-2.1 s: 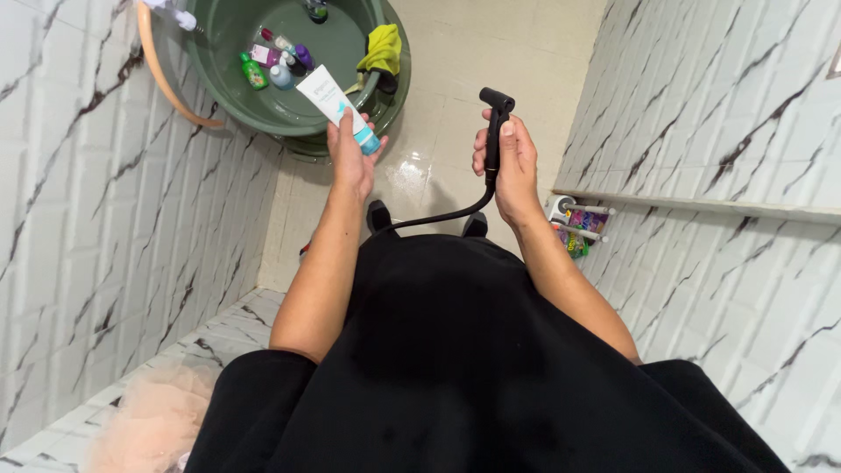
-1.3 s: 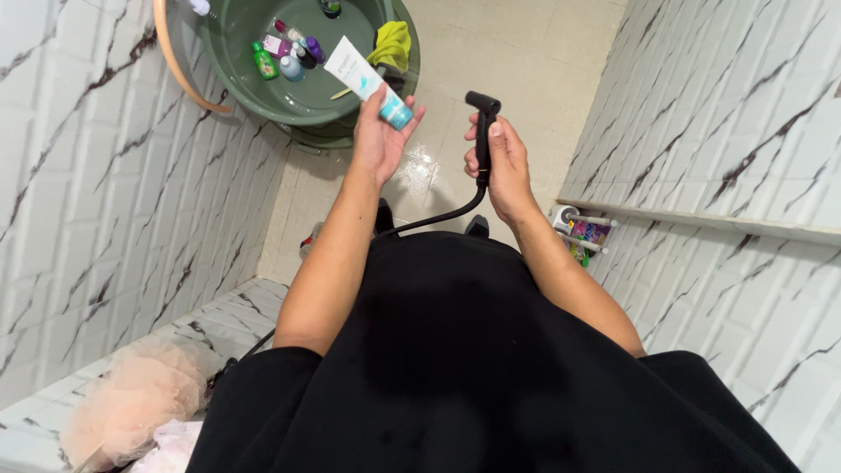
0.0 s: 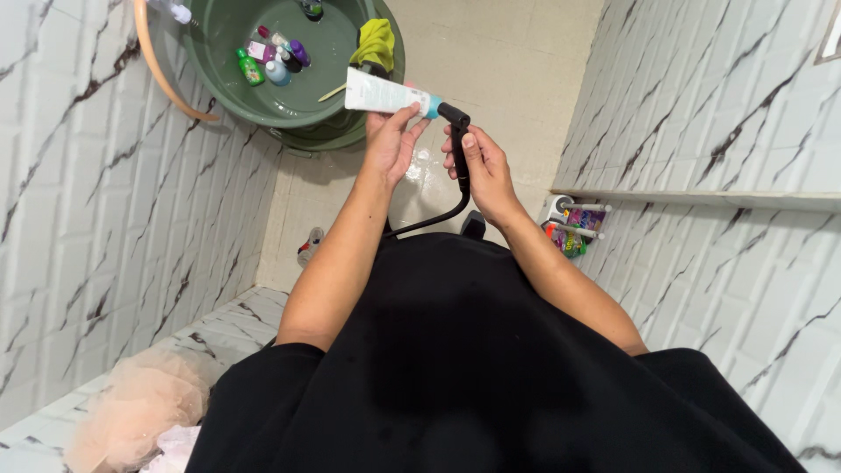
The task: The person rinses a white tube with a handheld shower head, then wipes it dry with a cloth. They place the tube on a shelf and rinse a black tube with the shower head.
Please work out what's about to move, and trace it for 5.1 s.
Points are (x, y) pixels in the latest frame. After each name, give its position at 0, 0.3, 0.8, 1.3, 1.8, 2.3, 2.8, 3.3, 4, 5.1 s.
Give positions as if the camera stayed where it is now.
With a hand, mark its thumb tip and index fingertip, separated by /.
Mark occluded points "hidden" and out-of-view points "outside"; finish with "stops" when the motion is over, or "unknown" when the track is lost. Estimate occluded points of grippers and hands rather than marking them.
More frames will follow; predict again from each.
white tube with teal cap: (389, 96) (383, 92) (379, 93) (404, 95) (406, 95) (405, 96) (393, 85) (396, 83) (394, 84) (420, 84)
black handheld shower head: (459, 139) (453, 141) (453, 142) (449, 139) (447, 136) (449, 133) (445, 152) (444, 152) (442, 157) (463, 141)
left hand: (415, 109)/(398, 84) (401, 101)/(384, 78) (394, 102)/(380, 79) (416, 100)/(411, 84) (421, 94)/(415, 86) (418, 92)/(402, 74) (376, 70)/(399, 71) (377, 69)/(407, 73) (376, 67)/(406, 77) (405, 70)/(424, 80)
right hand: (468, 135)/(446, 131) (462, 138)/(441, 134) (462, 139)/(441, 136) (457, 136)/(436, 133) (456, 136)/(436, 129) (458, 135)/(438, 128) (454, 146)/(432, 147) (452, 146)/(430, 145) (440, 162)/(428, 163) (458, 151)/(449, 144)

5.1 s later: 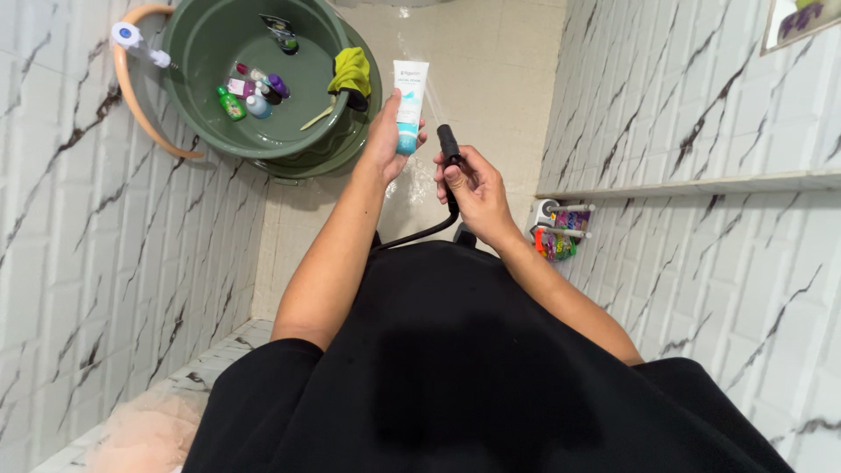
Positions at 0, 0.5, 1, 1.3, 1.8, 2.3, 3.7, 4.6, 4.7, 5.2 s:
white tube with teal cap: (410, 104) (421, 96) (425, 104) (427, 107) (438, 101) (441, 103) (366, 124) (403, 98) (402, 102) (409, 104)
black handheld shower head: (451, 158) (464, 141) (470, 142) (473, 140) (476, 133) (465, 134) (481, 140) (475, 153) (473, 153) (466, 153)
left hand: (395, 91)/(413, 100) (411, 85)/(426, 95) (423, 96)/(431, 98) (425, 100)/(432, 102) (435, 100)/(435, 87) (441, 105)/(436, 75) (356, 102)/(373, 100) (383, 86)/(414, 97) (380, 93)/(418, 100) (394, 89)/(420, 95)
right hand: (446, 167)/(437, 162) (460, 156)/(449, 146) (464, 153)/(455, 146) (466, 150)/(459, 145) (470, 142)/(461, 136) (461, 141)/(452, 139) (485, 130)/(467, 139) (482, 149)/(459, 155) (479, 147)/(457, 155) (470, 150)/(451, 157)

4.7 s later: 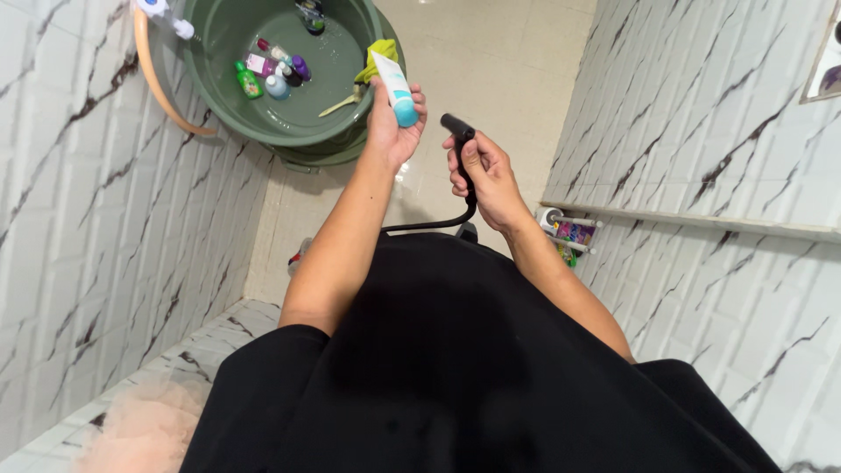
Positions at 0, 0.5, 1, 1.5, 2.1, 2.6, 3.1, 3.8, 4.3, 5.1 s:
white tube with teal cap: (396, 88) (402, 90) (410, 82) (412, 82) (410, 95) (422, 87) (416, 106) (408, 95) (413, 106) (350, 65)
black handheld shower head: (463, 146) (455, 145) (477, 132) (475, 136) (484, 137) (486, 137) (487, 142) (482, 135) (469, 149) (444, 170)
left hand: (373, 76)/(412, 88) (387, 73)/(414, 83) (426, 93)/(426, 74) (429, 86)/(434, 92) (429, 89)/(436, 89) (439, 110)/(444, 91) (441, 101)/(443, 101) (430, 86)/(433, 90) (425, 89)/(410, 87) (324, 46)/(363, 35)
right hand: (469, 140)/(446, 147) (460, 143)/(440, 148) (464, 126)/(458, 128) (445, 144)/(453, 126) (459, 137)/(456, 124) (466, 135)/(459, 126) (473, 133)/(454, 146) (446, 139)/(451, 127) (427, 150)/(454, 156) (442, 176)/(419, 172)

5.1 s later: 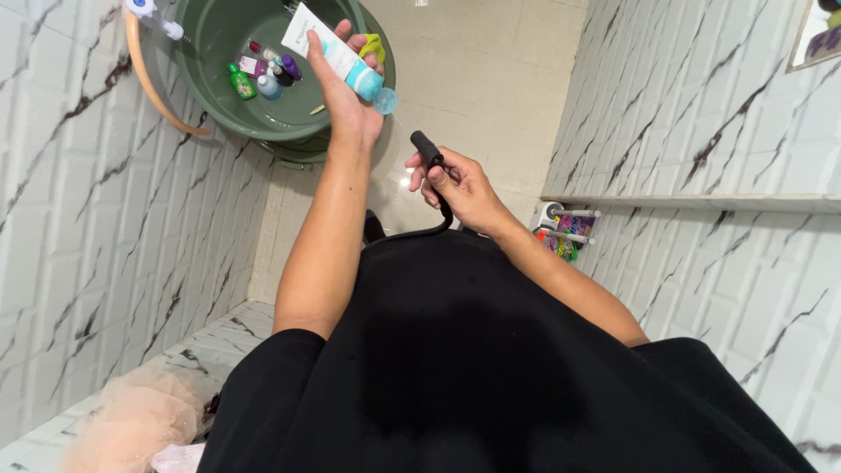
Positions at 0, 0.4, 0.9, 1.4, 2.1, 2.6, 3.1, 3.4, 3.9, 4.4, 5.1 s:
white tube with teal cap: (336, 55) (339, 59) (340, 64) (343, 64) (343, 68) (347, 72) (353, 71) (355, 72) (357, 76) stops
left hand: (307, 38)/(348, 23) (312, 43)/(352, 30) (314, 49)/(352, 36) (318, 49)/(356, 37) (317, 52)/(356, 40) (323, 55)/(361, 45) (328, 55)/(367, 43) stops
right hand: (431, 169)/(410, 164) (434, 162)/(408, 156) (435, 158)/(405, 153) (439, 149)/(408, 148) (437, 145)/(408, 145) (434, 148)/(406, 145) (426, 153)/(400, 149) (428, 150)/(405, 148) (426, 158)/(402, 155) (426, 159)/(402, 150) (425, 157)/(402, 147)

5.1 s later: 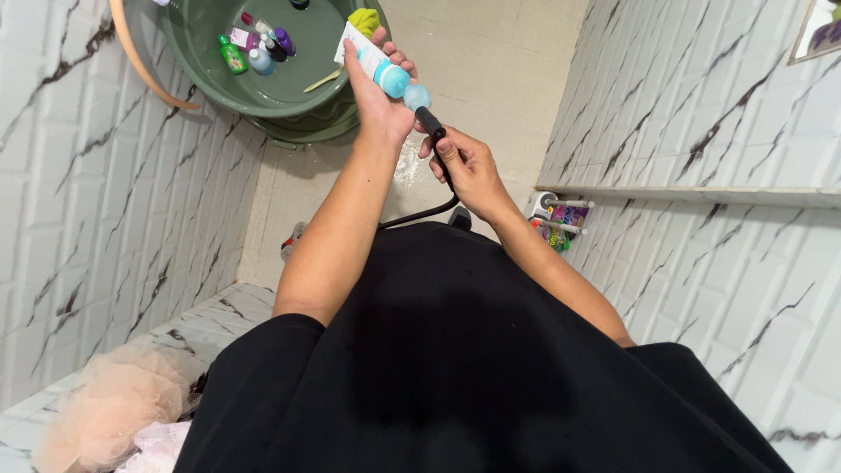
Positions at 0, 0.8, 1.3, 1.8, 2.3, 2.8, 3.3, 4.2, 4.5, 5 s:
left hand: (344, 42)/(381, 31) (347, 44)/(384, 37) (349, 44)/(385, 36) (348, 43)/(386, 34) (347, 43)/(383, 34) (344, 39)/(381, 31) (346, 39)/(384, 30) (355, 34)/(395, 30) (357, 30)/(398, 28) (362, 27)/(402, 28)

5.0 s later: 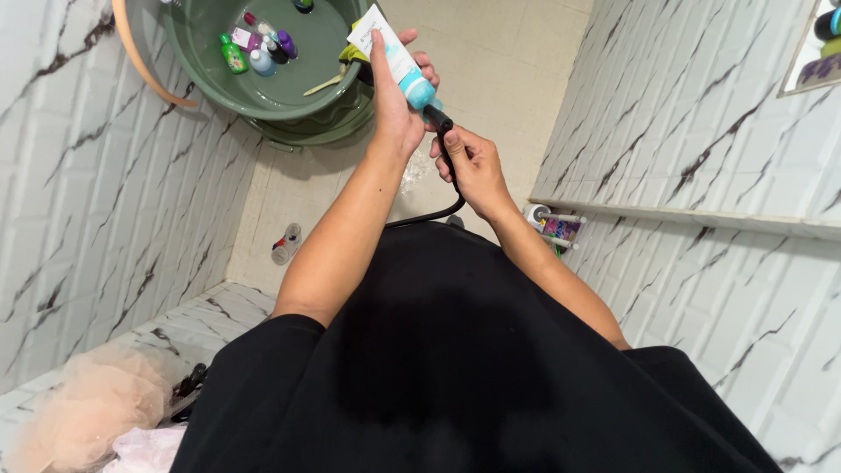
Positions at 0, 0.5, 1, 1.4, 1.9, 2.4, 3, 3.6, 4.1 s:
white tube with teal cap: (393, 58) (394, 56) (370, 49) (365, 49) (371, 79) (395, 77) (323, 117) (292, 162) (302, 149)
black handheld shower head: (444, 135) (450, 131) (463, 137) (466, 150) (463, 145) (465, 138) (395, 110) (354, 98) (323, 108)
left hand: (373, 35)/(411, 36) (373, 32)/(412, 30) (367, 30)/(390, 21) (384, 45)/(389, 30) (383, 60)/(392, 68) (426, 80)/(419, 71) (327, 108)/(330, 100) (294, 156)/(301, 156) (298, 143)/(310, 140)
right hand: (451, 131)/(426, 132) (456, 125)/(432, 122) (475, 122)/(443, 123) (451, 156)/(453, 145) (435, 143)/(431, 138) (433, 139)/(440, 143) (381, 120)/(387, 104) (342, 113)/(352, 93) (398, 79)/(403, 79)

